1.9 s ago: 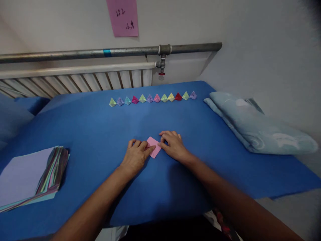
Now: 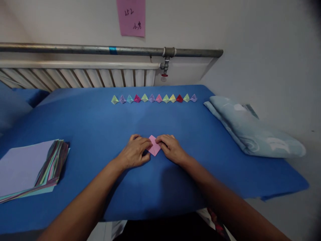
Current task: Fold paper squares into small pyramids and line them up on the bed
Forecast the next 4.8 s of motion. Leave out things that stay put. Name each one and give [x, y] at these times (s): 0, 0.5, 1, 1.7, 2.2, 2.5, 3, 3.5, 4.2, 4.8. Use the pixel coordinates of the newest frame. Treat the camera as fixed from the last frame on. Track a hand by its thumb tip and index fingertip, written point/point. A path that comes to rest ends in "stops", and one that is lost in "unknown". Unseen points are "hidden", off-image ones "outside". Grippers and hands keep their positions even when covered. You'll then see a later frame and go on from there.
left hand: [148, 153]/[153, 147] [150, 149]/[153, 147] [148, 144]/[150, 144] [146, 142]/[145, 145] [146, 142]/[144, 145] [146, 142]/[144, 145] [146, 142]/[144, 144] [146, 142]/[144, 144] [145, 145]/[150, 144] [142, 150]/[150, 146]
right hand: [159, 143]/[155, 144] [160, 142]/[156, 145] [154, 145]/[152, 145] [153, 143]/[154, 145] [154, 142]/[154, 145] [153, 142]/[155, 144] [153, 143]/[151, 142] stops

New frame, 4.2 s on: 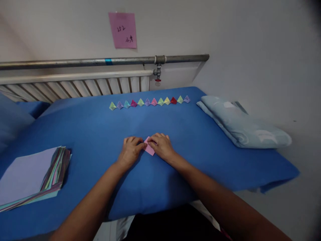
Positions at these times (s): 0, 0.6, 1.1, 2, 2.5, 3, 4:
pink folded paper: [149, 147] [150, 147] [153, 146] [145, 139] [152, 145] [152, 146] [149, 151]
left hand: [143, 146]/[147, 145] [140, 151]/[147, 147] [150, 140]/[148, 144] [147, 140]/[137, 144] [153, 149]/[148, 153] [150, 147]/[147, 150] [144, 145]/[140, 153]
right hand: [149, 141]/[148, 143] [149, 142]/[147, 142] [160, 136]/[156, 134] [157, 136]/[156, 138] [150, 145]/[149, 148] [150, 146]/[150, 150] [146, 149]/[149, 155]

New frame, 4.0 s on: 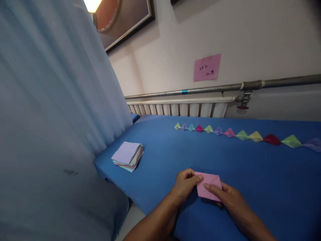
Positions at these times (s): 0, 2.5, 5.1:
left hand: [204, 175]/[196, 181] [200, 175]/[195, 180] [197, 172]/[192, 178]

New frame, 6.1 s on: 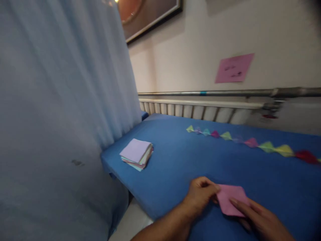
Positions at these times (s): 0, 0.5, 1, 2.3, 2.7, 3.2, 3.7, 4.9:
pink folded paper: [232, 199] [233, 192] [229, 200] [229, 198] [230, 198] stops
left hand: [222, 183]/[215, 189] [231, 187]/[220, 187] [217, 191]/[219, 196] [221, 196]/[218, 199] [221, 194]/[217, 197] [220, 194]/[214, 197] [221, 194]/[213, 196] [224, 202]/[232, 202]
right hand: [228, 197]/[233, 209] [233, 193]/[234, 202] [236, 201]/[229, 199] [245, 207]/[247, 211] [246, 206]/[247, 212] [243, 206]/[248, 212] [245, 207]/[249, 213] [240, 199]/[238, 200]

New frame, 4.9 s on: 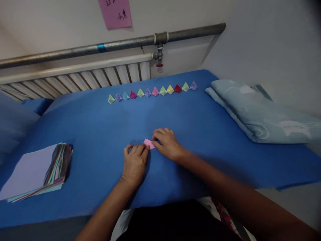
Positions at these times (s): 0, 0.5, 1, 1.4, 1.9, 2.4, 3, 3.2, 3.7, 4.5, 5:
pink folded paper: [149, 144] [147, 146] [149, 144] [145, 146] [145, 147] [146, 146] [153, 144] [152, 144] [147, 132] [149, 128] [150, 128]
left hand: [145, 151]/[150, 147] [142, 160]/[151, 149] [142, 158]/[150, 149] [141, 159]/[149, 149] [136, 163]/[144, 152] [141, 156]/[146, 149] [148, 148]/[148, 147] [147, 147]/[149, 146] [143, 135]/[144, 137] [148, 131]/[147, 133] [145, 129]/[146, 127]
right hand: [153, 140]/[152, 142] [147, 141]/[146, 144] [155, 144]/[154, 135] [147, 144]/[143, 147] [148, 145]/[144, 148] [148, 146]/[145, 147] [158, 127]/[158, 125] [158, 128]/[159, 125] [152, 133]/[155, 132] [150, 131]/[150, 135] [152, 131]/[150, 132]

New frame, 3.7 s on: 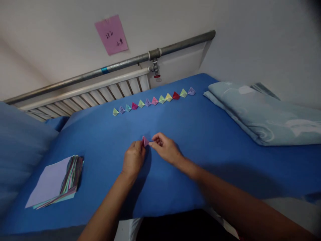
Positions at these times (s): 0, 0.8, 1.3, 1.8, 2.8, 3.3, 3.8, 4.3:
pink folded paper: [145, 141] [148, 137] [148, 137] [145, 144] [142, 151] [143, 154] [146, 157] [141, 154]
left hand: [143, 145]/[144, 146] [147, 140]/[147, 142] [144, 138]/[145, 137] [141, 143]/[143, 140] [143, 150]/[137, 142] [144, 152]/[144, 156] [145, 154]/[145, 160] [140, 152]/[140, 159]
right hand: [150, 142]/[153, 140] [150, 140]/[149, 144] [151, 139]/[149, 141] [150, 140]/[145, 139] [143, 144]/[142, 145] [142, 148]/[143, 150] [144, 148]/[146, 152] [142, 151]/[144, 155]

